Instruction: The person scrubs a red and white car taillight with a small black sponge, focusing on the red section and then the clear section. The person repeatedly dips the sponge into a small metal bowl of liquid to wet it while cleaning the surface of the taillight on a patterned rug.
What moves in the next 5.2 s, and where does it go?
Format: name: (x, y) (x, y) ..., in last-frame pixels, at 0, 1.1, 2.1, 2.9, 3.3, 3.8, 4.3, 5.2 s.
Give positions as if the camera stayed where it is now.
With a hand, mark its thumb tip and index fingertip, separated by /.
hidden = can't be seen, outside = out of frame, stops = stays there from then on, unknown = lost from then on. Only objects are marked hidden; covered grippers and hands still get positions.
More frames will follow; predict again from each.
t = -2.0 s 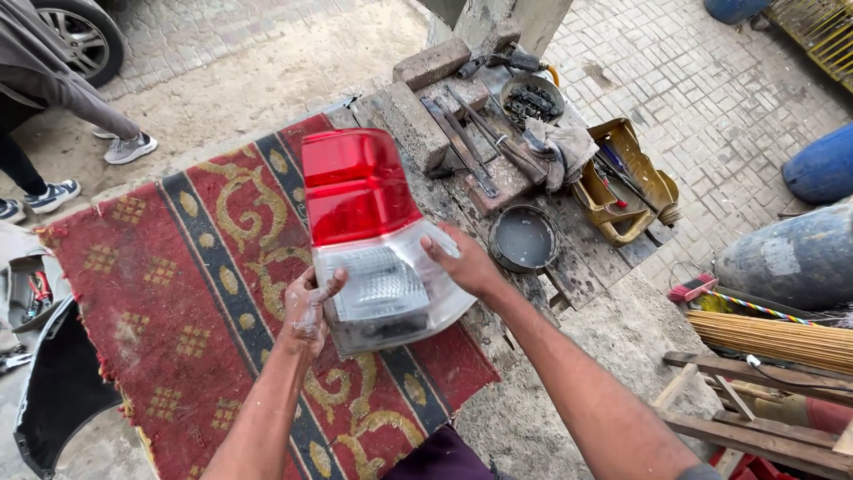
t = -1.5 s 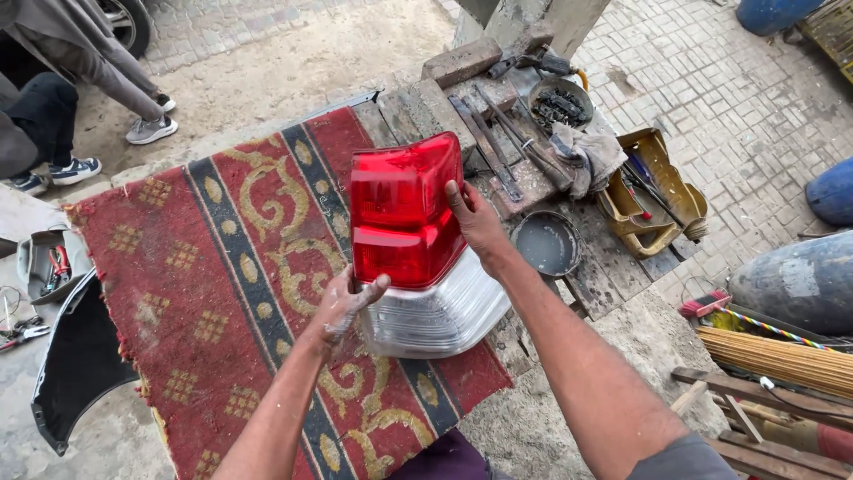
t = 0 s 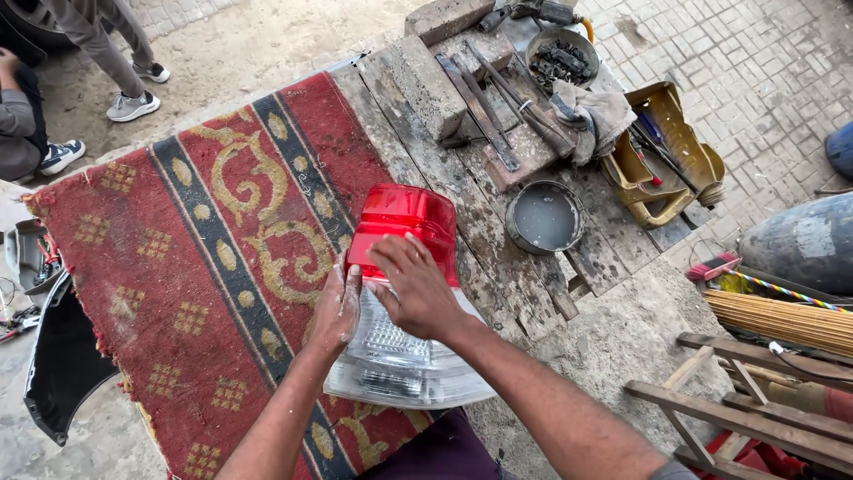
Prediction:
left hand: (365, 267)/(349, 254) (417, 264)/(379, 225) (372, 270)/(383, 235) (416, 312)/(403, 297) (383, 292)/(378, 285) (382, 290)/(362, 264) (381, 290)/(357, 258) (390, 195)/(383, 180)
right hand: (369, 286)/(369, 258) (424, 267)/(445, 256) (416, 288)/(419, 281) (450, 294)/(445, 287) (432, 294)/(432, 280) (367, 232)/(363, 216) (431, 196)/(439, 187) (419, 277)/(446, 251)

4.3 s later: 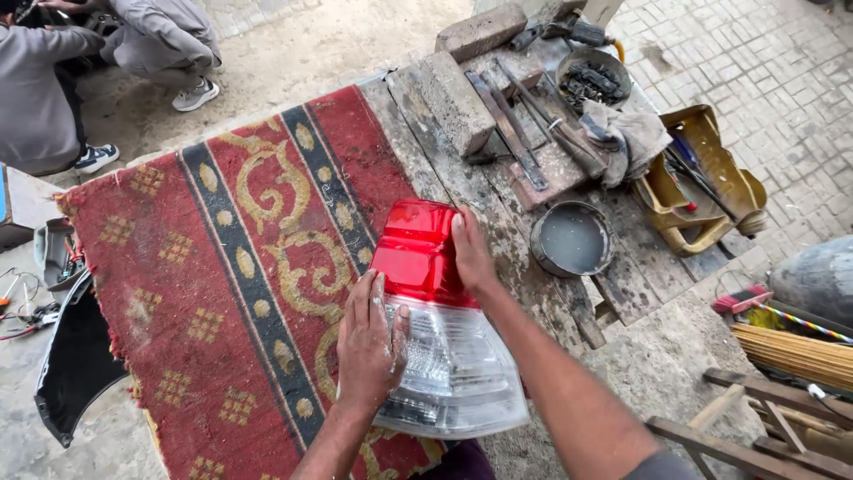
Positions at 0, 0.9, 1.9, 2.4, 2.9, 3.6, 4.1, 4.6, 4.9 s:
red and clear car taillight: (433, 320) (420, 316) (424, 300) (414, 269) (432, 277) (445, 279) (450, 277) stops
left hand: (401, 310)/(377, 275) (414, 211)/(407, 195) (352, 345)/(362, 334) (350, 278)/(327, 245) (426, 270)/(344, 183) (436, 278)/(379, 197) (442, 272)/(408, 190) (449, 262)/(402, 186) (451, 268)/(354, 172)
right hand: (458, 214)/(464, 206) (441, 298)/(469, 272) (486, 294)/(516, 327) (481, 277)/(492, 278) (504, 175)/(498, 178) (516, 163)/(505, 181) stops

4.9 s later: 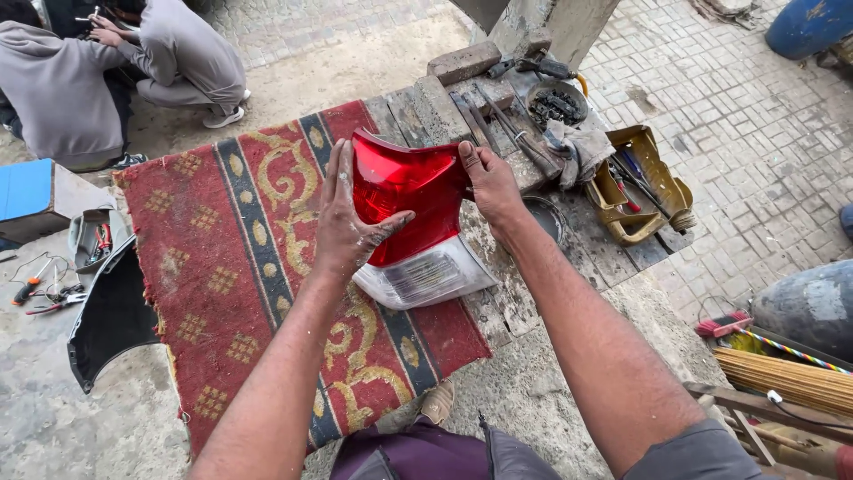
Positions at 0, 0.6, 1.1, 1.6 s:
red and clear car taillight: (418, 223) (404, 218) stops
left hand: (415, 213)/(348, 138) (371, 213)/(340, 173) (402, 234)/(352, 197) (397, 275)/(406, 231)

